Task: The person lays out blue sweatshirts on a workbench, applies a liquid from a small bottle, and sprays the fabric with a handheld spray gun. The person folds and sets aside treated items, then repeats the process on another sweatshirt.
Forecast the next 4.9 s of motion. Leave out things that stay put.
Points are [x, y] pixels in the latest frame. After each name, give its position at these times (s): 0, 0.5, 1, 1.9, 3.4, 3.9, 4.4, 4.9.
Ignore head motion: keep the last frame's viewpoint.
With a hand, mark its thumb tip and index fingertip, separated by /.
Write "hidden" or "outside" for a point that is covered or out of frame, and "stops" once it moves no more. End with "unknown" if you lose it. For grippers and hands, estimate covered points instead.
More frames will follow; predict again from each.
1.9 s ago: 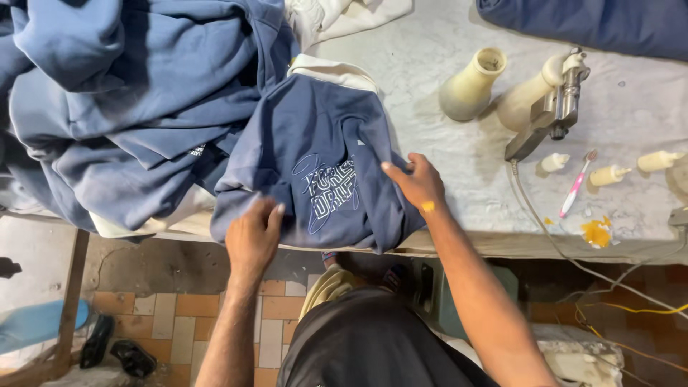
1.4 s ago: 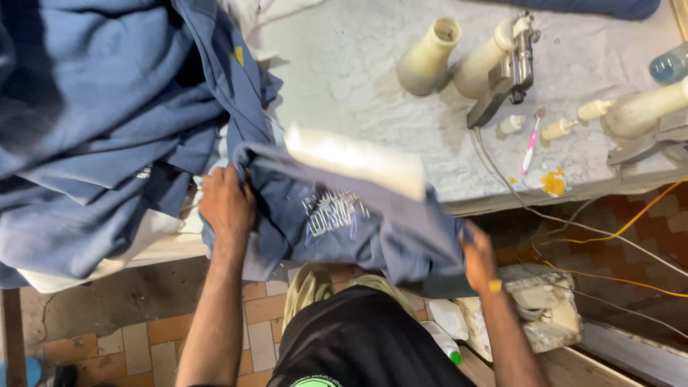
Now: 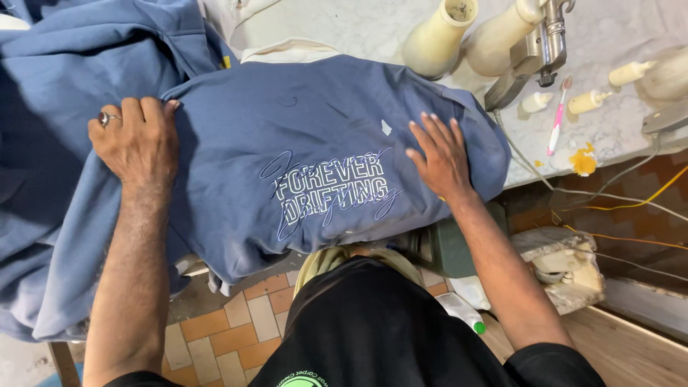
metal spray gun with cream bottle: [523, 48] [523, 48] [523, 48] [523, 48] [523, 48] [523, 32] [585, 136] [483, 267]
small white sticker: [386, 127] [386, 127] [386, 127] [397, 112] [598, 140] hidden hidden hidden
left hand: [169, 113]/[154, 125] [258, 136]/[261, 118] [336, 125]/[338, 96] [357, 117]/[378, 94] [456, 208]/[460, 169] [446, 196]/[446, 168] [433, 181]/[430, 150] [374, 85]/[380, 59]
right hand: [416, 148]/[422, 119] [408, 134]/[411, 118] [404, 120]/[416, 86] [379, 130]/[378, 114] [577, 143]/[587, 135] [484, 69]/[514, 51] [542, 164]/[562, 153] [483, 307]/[488, 279]

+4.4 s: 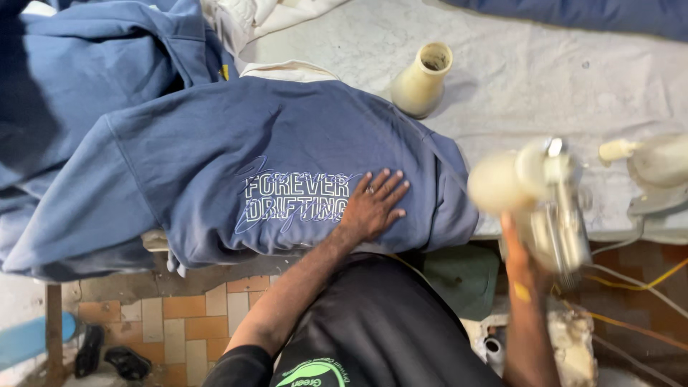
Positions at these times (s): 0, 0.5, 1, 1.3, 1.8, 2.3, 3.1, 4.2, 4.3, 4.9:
blue sweatshirt with white collar and FOREVER DRIFTING print: [290, 172] [290, 172] [290, 172] [290, 172] [290, 172] [290, 172] [290, 172] [304, 176] [307, 179] [310, 197]
metal spray gun with cream bottle: [537, 199] [429, 309] [428, 305] [426, 307] [431, 331] [526, 160] [513, 110] stops
left hand: [403, 214]/[407, 184] [367, 114]/[376, 91] [350, 106]/[374, 88] [349, 105]/[374, 87] [365, 120]/[366, 93] [403, 246]/[402, 213] [341, 128]/[331, 101] [282, 262]/[280, 257] [278, 279]/[279, 270] [260, 327]/[256, 322]
right hand: [502, 219]/[523, 212] [421, 350]/[435, 324] [413, 346]/[428, 320] [419, 349]/[434, 324] [432, 359]/[441, 337] [492, 178]/[521, 170] [469, 176]/[493, 161] [351, 254]/[351, 254] [350, 254]/[350, 258] [364, 320]/[358, 323]

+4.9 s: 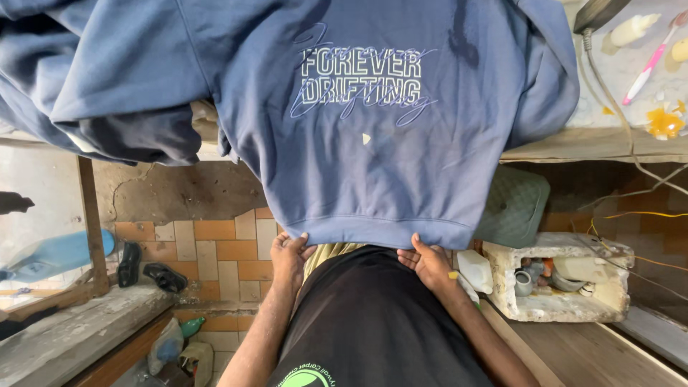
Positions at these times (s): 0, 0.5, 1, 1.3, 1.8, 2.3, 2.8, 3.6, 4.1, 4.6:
blue sweatshirt with white collar and FOREVER DRIFTING print: [360, 97] [361, 96] [356, 68] [354, 66] [353, 67] [355, 60] [370, 59] outside outside outside
small white triangular sticker: [367, 139] [367, 139] [368, 140] [370, 141] [371, 143] [420, 205] [654, 114] hidden hidden hidden
left hand: [304, 234]/[299, 229] [353, 208]/[348, 207] [364, 139]/[359, 140] [364, 133]/[356, 134] [368, 154]/[373, 143] [346, 159]/[344, 156] outside outside [349, 61]/[334, 19] [364, 143]/[367, 98]
right hand: [413, 231]/[404, 236] [418, 252]/[406, 251] [397, 233]/[395, 238] [383, 164]/[388, 159] [372, 145]/[373, 136] [425, 200]/[428, 198] [654, 113]/[662, 112] outside [392, 58]/[402, 6] [470, 65]/[506, 39]

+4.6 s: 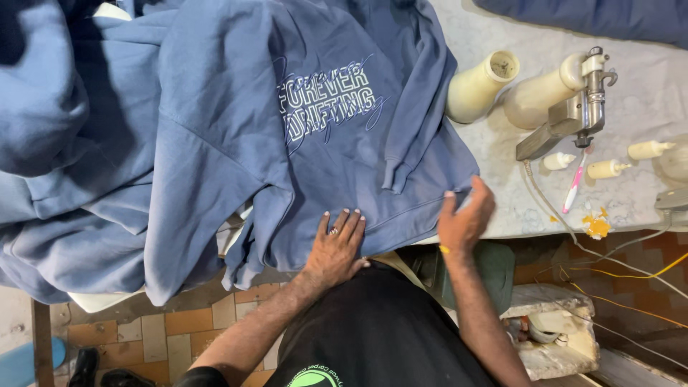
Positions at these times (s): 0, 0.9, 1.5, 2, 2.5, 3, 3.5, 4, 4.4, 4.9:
metal spray gun with cream bottle: [561, 102] [561, 102] [561, 102] [558, 96] [555, 147] [491, 279] [477, 283] [465, 277] [461, 268] [458, 275]
left hand: [357, 254]/[357, 216] [338, 258]/[358, 236] [385, 186]/[368, 157] [409, 187]/[392, 157] [422, 220]/[412, 191] [404, 228]/[389, 201] [401, 232]/[392, 200] [393, 222]/[381, 190] [393, 220]/[378, 187] [385, 214]/[364, 186]
right hand: [442, 189]/[468, 172] [441, 119]/[467, 88] [503, 193]/[521, 182] [521, 130]/[546, 115] [536, 176]/[566, 156] [486, 304]/[499, 284] [467, 308]/[482, 286] [458, 302]/[474, 283] [454, 297]/[468, 277] [452, 302]/[467, 283]

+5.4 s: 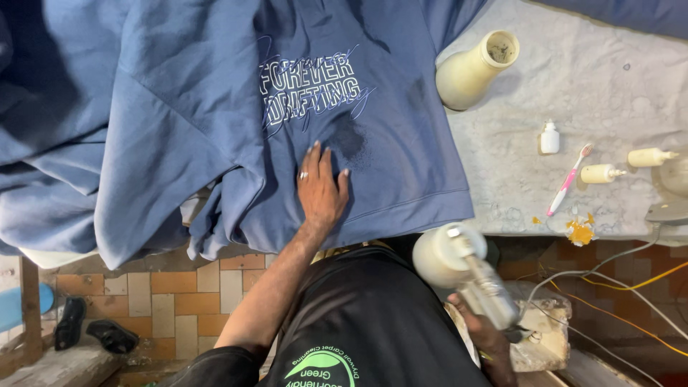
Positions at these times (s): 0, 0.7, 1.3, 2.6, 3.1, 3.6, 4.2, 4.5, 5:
blue sweatshirt with white collar and FOREVER DRIFTING print: [312, 108] [312, 108] [312, 108] [312, 108] [314, 126] [315, 120] [304, 117] [307, 123] [288, 122]
metal spray gun with cream bottle: [468, 274] [536, 147] stops
left hand: [349, 172]/[329, 147] [375, 203]/[362, 177] [369, 158]/[352, 129] [363, 186]/[357, 149] [371, 186]/[353, 154] [374, 183]/[358, 154] [163, 216]/[119, 209] [141, 261]/[126, 258] [9, 159]/outside
right hand: [450, 291]/[463, 277] [496, 178]/[524, 173] [431, 201]/[442, 192] [418, 188]/[415, 153] outside outside [320, 157]/[299, 101] [389, 223]/[385, 197] [391, 220]/[396, 197]

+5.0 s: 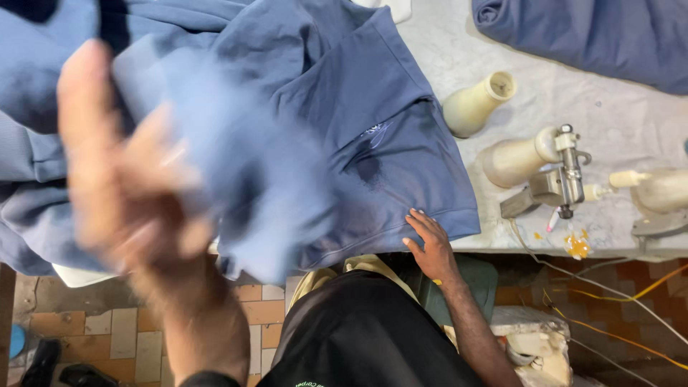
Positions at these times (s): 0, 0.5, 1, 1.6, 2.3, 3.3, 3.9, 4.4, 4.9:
blue sweatshirt with white collar and FOREVER DRIFTING print: [339, 140] [342, 146] [344, 169] [373, 234] [355, 212] [342, 213] stops
left hand: [125, 161]/[110, 101] [281, 235]/[246, 214] [239, 243]/[235, 240] [197, 257]/[192, 230] [257, 273]/[265, 261] [450, 226]/[461, 199] [448, 225]/[460, 200] [452, 226]/[463, 198] [451, 229]/[462, 192]
right hand: [405, 240]/[408, 217] [442, 229]/[456, 212] [484, 213]/[477, 207] [525, 223]/[513, 203] [475, 255]/[482, 248] [452, 214]/[464, 209] [453, 209]/[462, 210] stops

